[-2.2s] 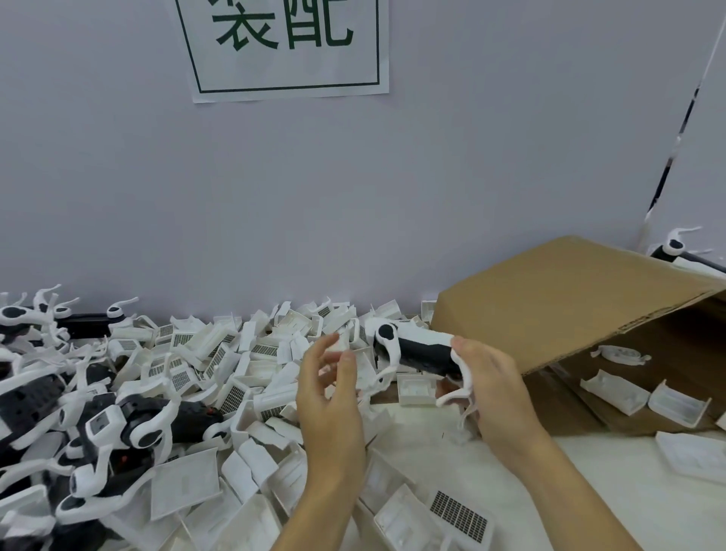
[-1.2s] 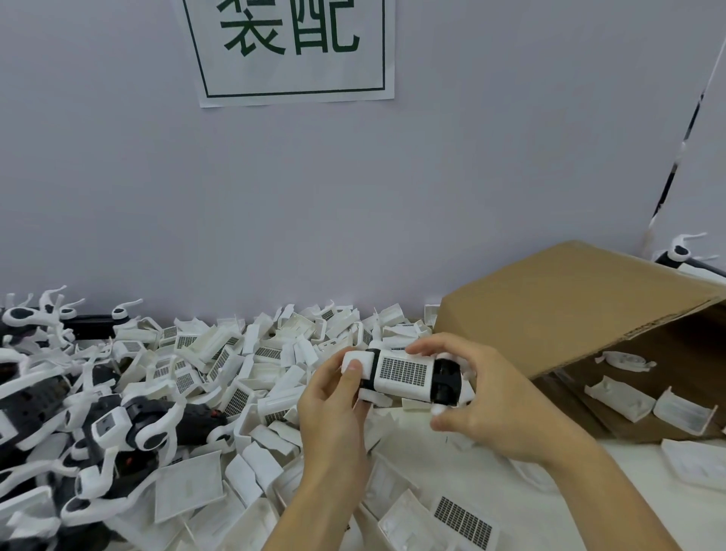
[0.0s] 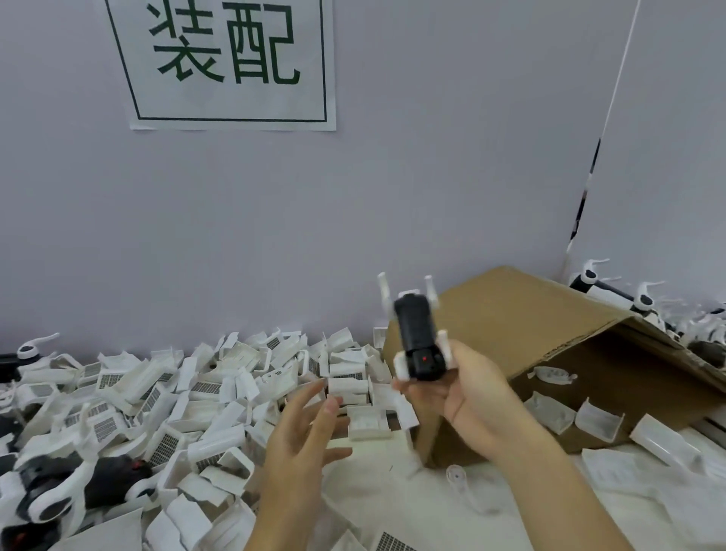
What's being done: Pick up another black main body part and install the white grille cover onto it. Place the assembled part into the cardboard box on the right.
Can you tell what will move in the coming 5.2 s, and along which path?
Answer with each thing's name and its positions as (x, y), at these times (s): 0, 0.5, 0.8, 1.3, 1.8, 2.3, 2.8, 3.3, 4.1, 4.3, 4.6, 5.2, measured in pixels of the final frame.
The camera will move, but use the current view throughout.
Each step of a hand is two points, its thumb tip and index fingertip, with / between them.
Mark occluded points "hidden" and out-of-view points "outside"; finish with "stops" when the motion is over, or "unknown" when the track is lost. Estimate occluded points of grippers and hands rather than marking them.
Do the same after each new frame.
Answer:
black robot dog body with white legs: (85, 479) (85, 479) (85, 479) (85, 479) (109, 455) (250, 362) (342, 386) (339, 378) (337, 382) (331, 380) (347, 393) (361, 396)
left hand: (332, 405)/(329, 378) (339, 419)/(353, 412) (371, 460)/(380, 448) (11, 537)/(84, 421) (102, 461)/(129, 397) (218, 300)/(205, 366) (334, 337)/(304, 345) (336, 368)/(352, 388) (343, 376)/(350, 379) (342, 381)/(345, 375) (361, 408)/(355, 404) (361, 417)/(365, 409)
right hand: (433, 341)/(407, 344) (539, 261)/(514, 269) (392, 390)/(366, 393) (383, 411)/(363, 415) (374, 415)/(354, 421) (325, 428)/(340, 350) (320, 412)/(335, 381) (316, 403)/(332, 383) (315, 426)/(336, 387) (314, 419)/(325, 387) (342, 395)/(365, 338) (342, 391)/(368, 353)

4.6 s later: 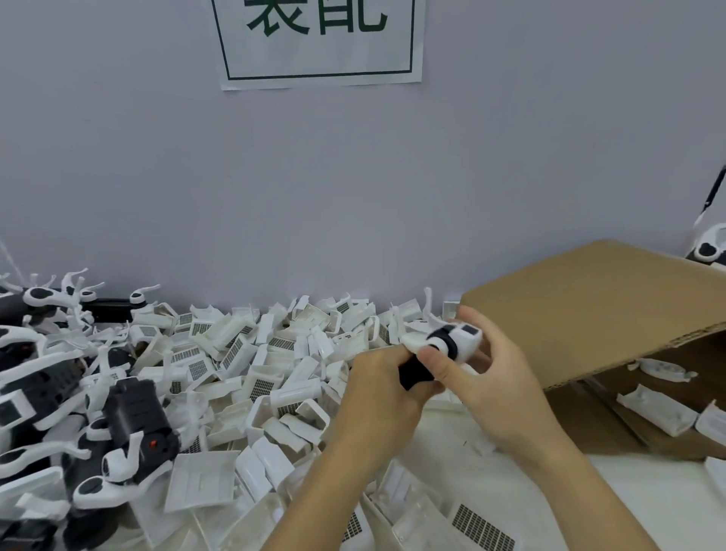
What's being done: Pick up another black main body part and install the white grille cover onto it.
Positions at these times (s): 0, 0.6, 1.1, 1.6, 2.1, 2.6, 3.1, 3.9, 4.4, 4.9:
black robot dog body with white legs: (427, 359) (440, 364) (382, 338) (369, 349) (379, 343) stops
left hand: (438, 377)/(433, 372) (438, 386)/(444, 379) (367, 337)/(391, 332) (385, 323)/(395, 334) (365, 319)/(392, 319) (367, 320)/(391, 323) (367, 320)/(390, 321) (375, 318)/(394, 317) (372, 319)/(392, 317) (369, 321)/(389, 318)
right hand: (427, 357)/(447, 304) (423, 355)/(448, 321) (476, 326)/(472, 308) (482, 336)/(472, 318) (399, 384)/(388, 360) (390, 379)/(377, 368) (389, 384)/(375, 372) (384, 362)/(379, 357) (385, 379)/(378, 352) (390, 389)/(371, 361)

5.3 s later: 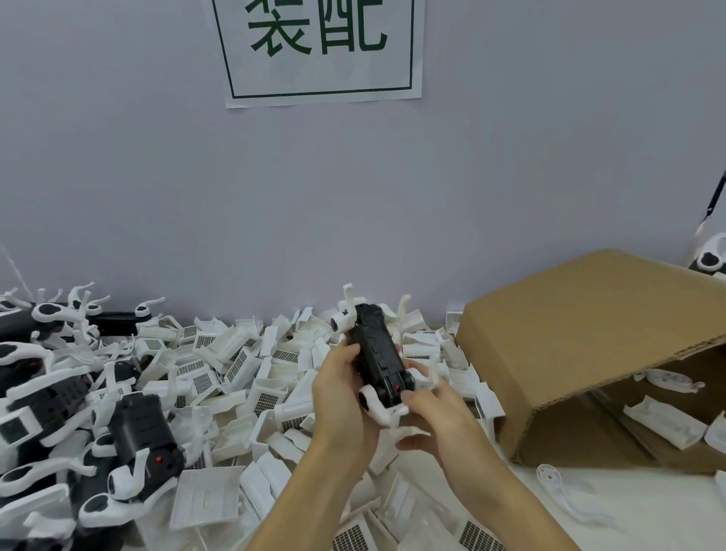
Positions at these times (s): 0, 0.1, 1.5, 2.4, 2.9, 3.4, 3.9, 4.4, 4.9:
black robot dog body with white legs: (378, 354) (365, 350) (376, 348) (376, 349) (405, 349) (416, 351) (425, 351) (413, 356) (427, 360)
white grille cover: hidden hidden (464, 380) (463, 374) (437, 390) (438, 365) (452, 356) (450, 359) (441, 354)
left hand: (365, 340)/(388, 339) (356, 343)/(378, 339) (384, 337)/(364, 338) (385, 338)/(382, 344) (412, 338)/(402, 346) (438, 359)/(410, 342) (410, 356)/(416, 346) (398, 366)/(414, 348) (405, 368)/(432, 354)
right hand: (393, 388)/(381, 366) (410, 376)/(403, 340) (457, 442)/(445, 393) (474, 375)/(458, 323) (432, 382)/(427, 313) (443, 333)/(466, 360) (433, 348)/(433, 357) (434, 362)/(434, 356) (422, 359)/(430, 354)

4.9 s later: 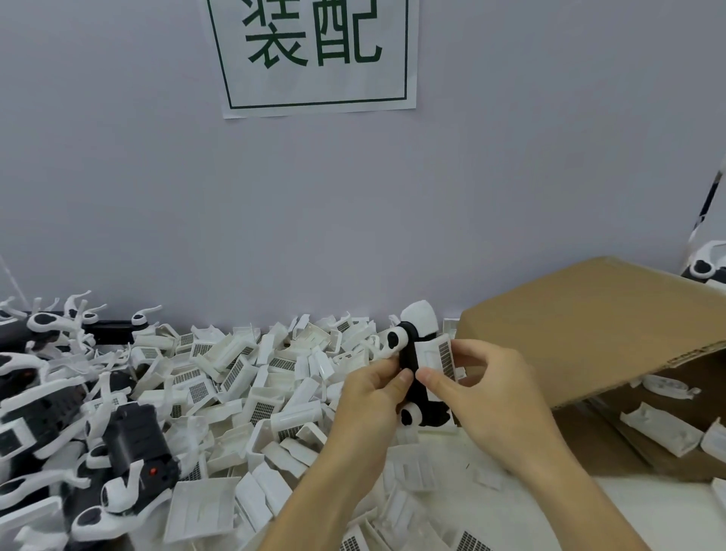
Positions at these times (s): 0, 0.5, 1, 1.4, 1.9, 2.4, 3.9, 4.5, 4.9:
black robot dog body with white legs: (423, 368) (425, 369) (401, 368) (416, 378) (424, 381) (424, 374) (395, 356) (430, 347) (429, 363)
white grille cover: (437, 362) (434, 366) (405, 367) (416, 380) (423, 381) (424, 368) (395, 347) (430, 337) (436, 345)
left hand: (402, 376)/(428, 362) (398, 370)/(428, 354) (402, 347)/(423, 355) (402, 336)/(432, 350) (410, 337)/(437, 385) (407, 347)/(434, 369) (409, 358)/(418, 352) (397, 348)/(416, 367) (360, 333)/(370, 306)
right hand: (418, 368)/(426, 363) (410, 367)/(424, 368) (396, 373)/(395, 373) (422, 340)/(387, 362) (431, 343)/(401, 354) (438, 340)/(402, 360) (414, 358)/(402, 340) (433, 360)/(444, 335) (454, 346)/(440, 382)

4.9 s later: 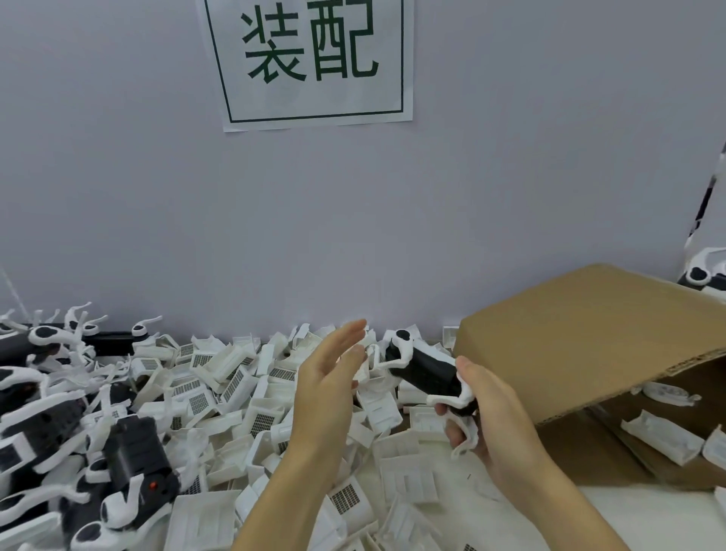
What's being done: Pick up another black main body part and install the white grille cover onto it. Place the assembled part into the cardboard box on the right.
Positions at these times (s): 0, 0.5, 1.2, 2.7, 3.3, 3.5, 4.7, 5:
black robot dog body with white legs: (429, 373) (427, 384) (402, 378) (523, 305) (675, 271) (691, 260) outside hidden
white grille cover: (436, 354) (420, 363) (398, 375) hidden hidden hidden outside hidden
left hand: (359, 343)/(369, 316) (369, 355)/(378, 333) (357, 343)/(368, 345) (362, 344)/(362, 330) (327, 339)/(335, 329) (328, 342)/(333, 334) (324, 366)/(339, 362) (334, 375)/(352, 375)
right hand: (453, 356)/(439, 392) (453, 358)/(411, 390) (415, 432)/(406, 367) (543, 306)/(504, 312) (684, 235)/(666, 256) (668, 237)/(662, 249) outside (617, 236)/(595, 236)

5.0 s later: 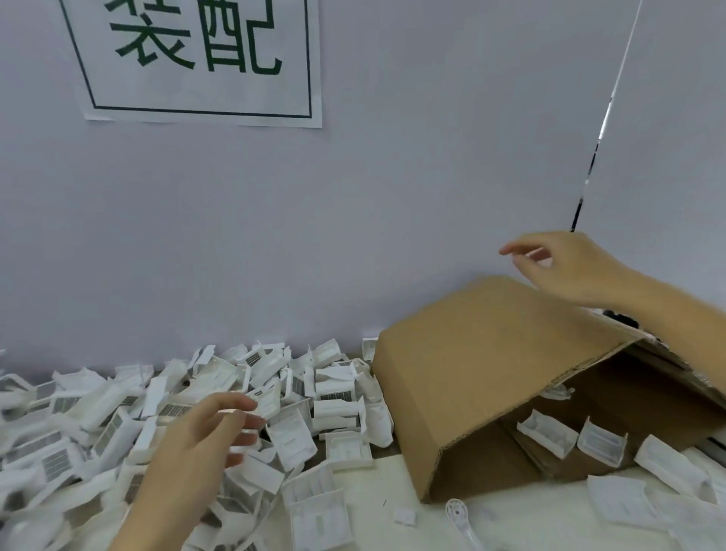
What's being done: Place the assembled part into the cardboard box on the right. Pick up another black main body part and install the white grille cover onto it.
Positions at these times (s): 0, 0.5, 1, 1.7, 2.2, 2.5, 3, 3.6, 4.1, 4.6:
black robot dog body with white legs: outside outside outside (110, 407) (330, 377) (348, 374) (321, 386) (324, 391) (353, 408) (348, 396)
left hand: (236, 415)/(257, 412) (223, 426)/(231, 407) outside/(31, 444) (25, 344)/(37, 375) (265, 351)/(288, 332) (331, 374)/(346, 427) (328, 383)/(336, 379) (333, 380)/(338, 382) (364, 426)/(358, 430) (356, 402)/(358, 397)
right hand: (513, 255)/(495, 254) (245, 462)/(225, 453) (268, 521)/(238, 494) (252, 458)/(241, 450) (296, 466)/(299, 420) (311, 433)/(331, 388) (292, 437)/(327, 384) (296, 440)/(311, 408) (339, 388)/(363, 360) (354, 372)/(379, 340)

